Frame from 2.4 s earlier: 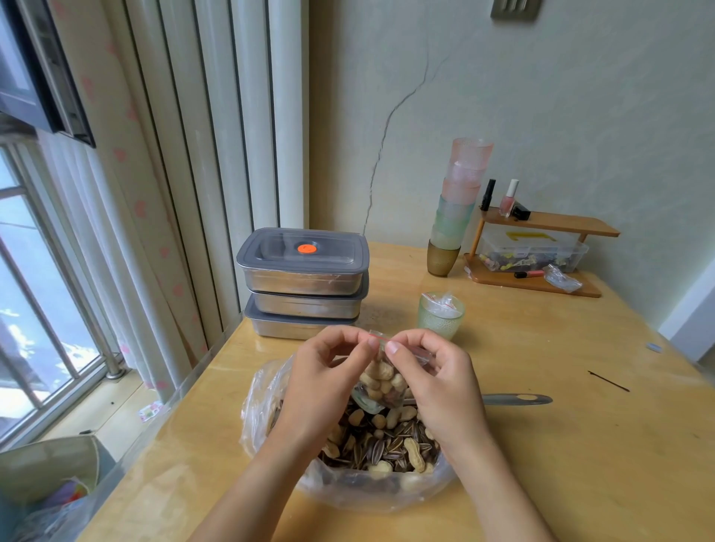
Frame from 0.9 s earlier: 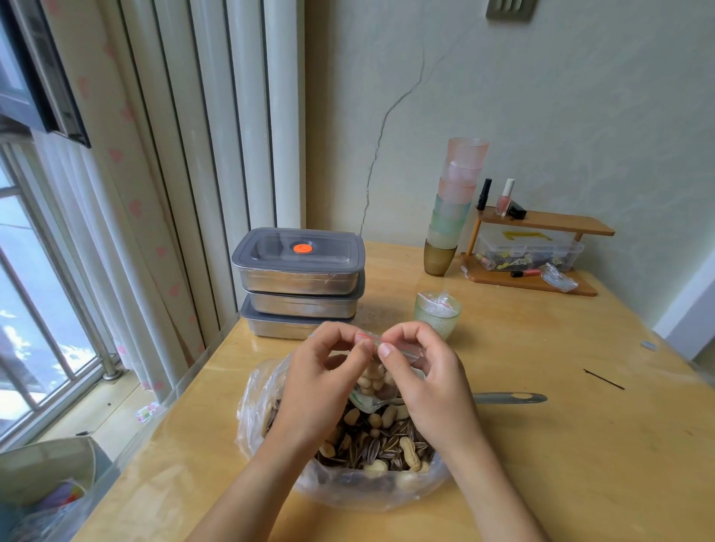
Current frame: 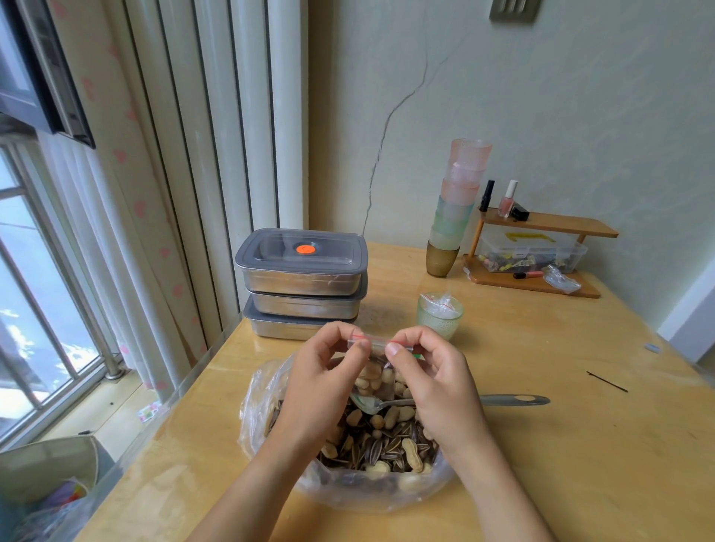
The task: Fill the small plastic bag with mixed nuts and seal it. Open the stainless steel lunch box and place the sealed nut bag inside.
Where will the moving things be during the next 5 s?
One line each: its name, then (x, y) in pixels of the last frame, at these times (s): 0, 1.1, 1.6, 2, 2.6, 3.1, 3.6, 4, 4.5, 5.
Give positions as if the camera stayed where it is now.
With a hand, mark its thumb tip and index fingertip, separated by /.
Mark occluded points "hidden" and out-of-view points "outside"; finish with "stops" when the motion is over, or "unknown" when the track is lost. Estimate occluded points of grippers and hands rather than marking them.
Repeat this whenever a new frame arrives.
small clear zip bag: (378, 375) (385, 376) (382, 380) (382, 374) (385, 374) (398, 382) (357, 358) (377, 291) (415, 315) outside
stainless steel lunch box: (302, 277) (302, 277) (302, 277) (302, 277) (302, 277) (302, 277) (302, 277) (304, 276) (309, 320) outside
gray lid with orange valve: (304, 249) (304, 249) (304, 249) (304, 249) (304, 249) (304, 249) (304, 249) (304, 248) (311, 282) outside
left hand: (369, 338)/(368, 350) (379, 339)/(378, 354) (377, 343)/(379, 351) (371, 339)/(374, 347) (375, 346)/(376, 352) (387, 364)/(375, 341) (339, 312)/(355, 318) (253, 247)/(252, 277) (239, 275)/(240, 301) (252, 505)/outside
right hand: (388, 345)/(388, 352) (396, 341)/(390, 348) (387, 343)/(388, 351) (394, 340)/(394, 343) (386, 344)/(390, 350) (414, 344)/(417, 351) (368, 348)/(363, 335) (380, 248)/(369, 275) (385, 262)/(381, 285) outside

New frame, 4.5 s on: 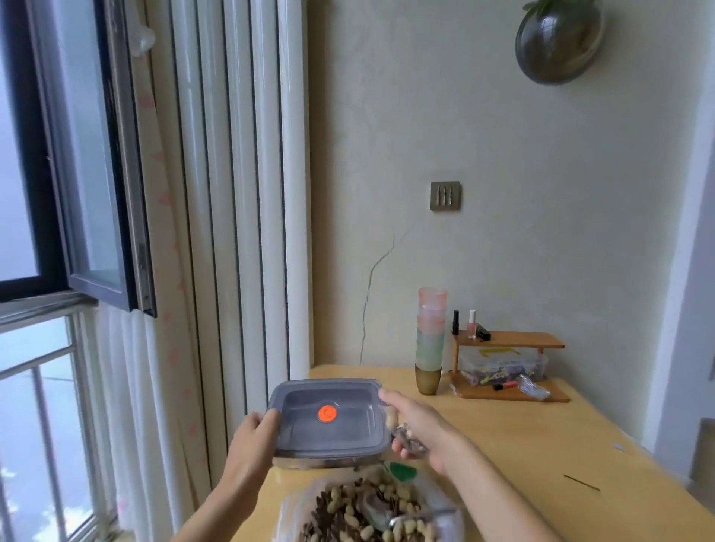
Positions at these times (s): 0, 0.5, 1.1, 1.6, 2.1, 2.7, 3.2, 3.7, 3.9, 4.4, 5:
small clear zip bag: (403, 434) outside outside outside outside outside outside outside outside outside hidden
stainless steel lunch box: (328, 445) outside outside outside outside outside outside outside outside outside hidden
gray lid with orange valve: (327, 415) outside outside outside outside (581, 506) (567, 540) (595, 537) stops
left hand: (279, 415)/(276, 435) outside outside outside outside outside outside outside outside outside (303, 499)/(304, 504)
right hand: (378, 395)/(377, 412) outside outside outside outside outside outside outside outside outside (431, 415)/(428, 425)

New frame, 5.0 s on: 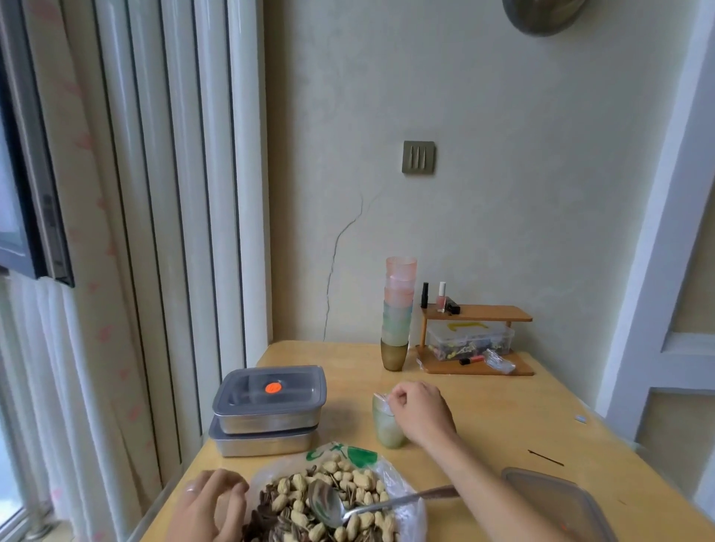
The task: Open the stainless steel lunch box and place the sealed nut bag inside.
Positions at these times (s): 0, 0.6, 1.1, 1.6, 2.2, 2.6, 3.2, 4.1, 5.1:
small clear zip bag: hidden (387, 376) (310, 439) (315, 428) (309, 443) (301, 454) (303, 458) (309, 476) (296, 456)
left hand: (242, 497)/(243, 503) (239, 491)/(246, 503) (268, 463)/(270, 429) (296, 428)/(295, 449) (282, 436)/(280, 440) (296, 434)/(306, 450) (300, 440)/(298, 461) (303, 455)/(290, 472) (325, 465)/(298, 437)
right hand: (395, 394)/(391, 405) (393, 377)/(391, 380) (321, 429)/(321, 435) (328, 420)/(326, 426) (326, 425)/(327, 425) (303, 447)/(303, 450) (301, 438)/(300, 447) (306, 451)/(311, 455) (318, 445)/(316, 442)

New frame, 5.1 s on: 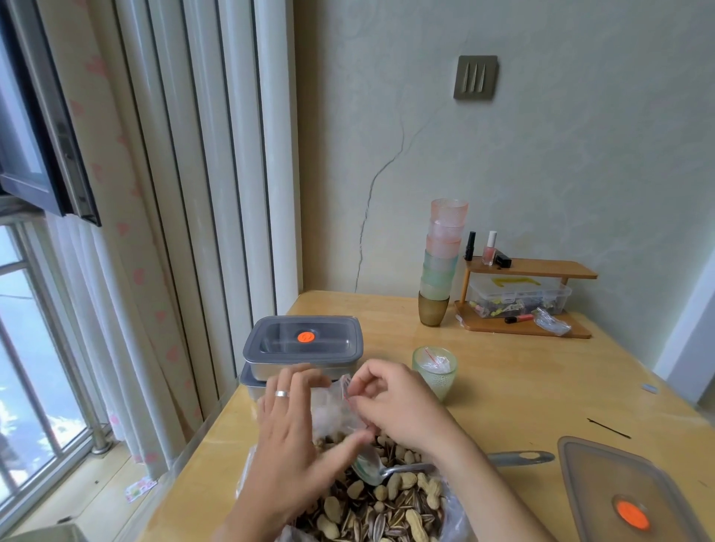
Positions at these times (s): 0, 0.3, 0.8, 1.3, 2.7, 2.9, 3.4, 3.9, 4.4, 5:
small clear zip bag: (333, 411) (335, 410) (325, 415) (324, 413) (255, 466) (259, 467) (276, 434) (279, 443) (291, 438) (322, 443)
long metal spoon: (428, 467) (428, 467) (428, 467) (428, 467) (453, 453) (420, 455) (409, 463) (420, 446) (421, 448) (451, 412)
left hand: (366, 424)/(335, 392) (365, 426)/(341, 383) (354, 416)/(344, 387) (342, 421)/(328, 397) (267, 474)/(260, 479) (278, 475)/(266, 477) (291, 436)/(286, 458) (292, 446)/(285, 451) (302, 442)/(288, 425) (336, 457)/(318, 418)
right hand: (356, 400)/(354, 397) (348, 397)/(354, 386) (334, 408)/(330, 407) (430, 369)/(426, 378) (460, 365)/(467, 397) (440, 366)/(441, 407) (438, 391)/(433, 426) (420, 396)/(425, 422) (441, 409)/(427, 427) (489, 364)/(466, 382)

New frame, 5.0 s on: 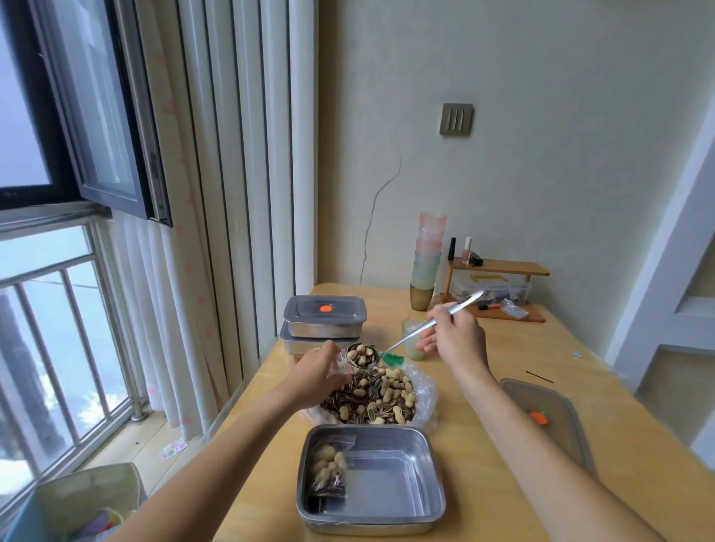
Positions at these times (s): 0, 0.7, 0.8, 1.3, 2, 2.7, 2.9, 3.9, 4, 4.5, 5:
small clear zip bag: (341, 364) (352, 365) (348, 363) (346, 354) (338, 358) (329, 355) (334, 357) (358, 371) (357, 371) (356, 372) (349, 366)
long metal spoon: (416, 332) (380, 318) (374, 317) (368, 307) (409, 315) (399, 364) (402, 351) (413, 321) (406, 316) (384, 309) (423, 325)
left hand: (350, 371)/(338, 351) (369, 378)/(346, 356) (371, 373)/(345, 356) (371, 361)/(346, 358) (360, 362)/(342, 356) (338, 368)/(333, 354) (343, 370)/(332, 364) (365, 378)/(354, 359) (367, 376)/(355, 360) (367, 373)/(353, 365) (360, 366)/(352, 355)
right hand: (441, 311)/(428, 321) (384, 295)/(384, 310) (377, 296)/(378, 308) (372, 290)/(371, 293) (420, 280)/(418, 299) (421, 327)/(416, 341) (407, 326)/(406, 340) (437, 289)/(429, 307) (419, 289)/(413, 307) (389, 291)/(387, 298) (450, 298)/(439, 311)

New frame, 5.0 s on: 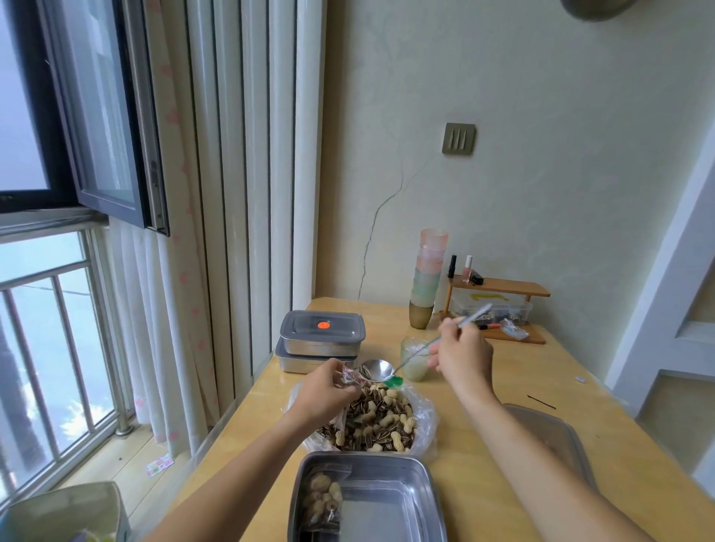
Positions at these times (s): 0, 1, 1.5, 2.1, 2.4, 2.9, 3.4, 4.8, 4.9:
small clear zip bag: (346, 388) (353, 380) (351, 368) (359, 383) (362, 388) (364, 392) stops
long metal spoon: (425, 348) (397, 408) stops
left hand: (357, 387)/(350, 376) (366, 382)/(348, 366) (365, 377)/(344, 342) (359, 386)/(344, 351) (359, 380)/(354, 364) (364, 375)/(364, 368) (358, 363)/(359, 371) (358, 369)/(359, 374) (355, 367)/(353, 374)
right hand: (453, 320)/(441, 333) (375, 364)/(373, 367) (362, 358)/(364, 360) (375, 361)/(374, 365) (380, 367)/(379, 359) (371, 368)/(373, 373) stops

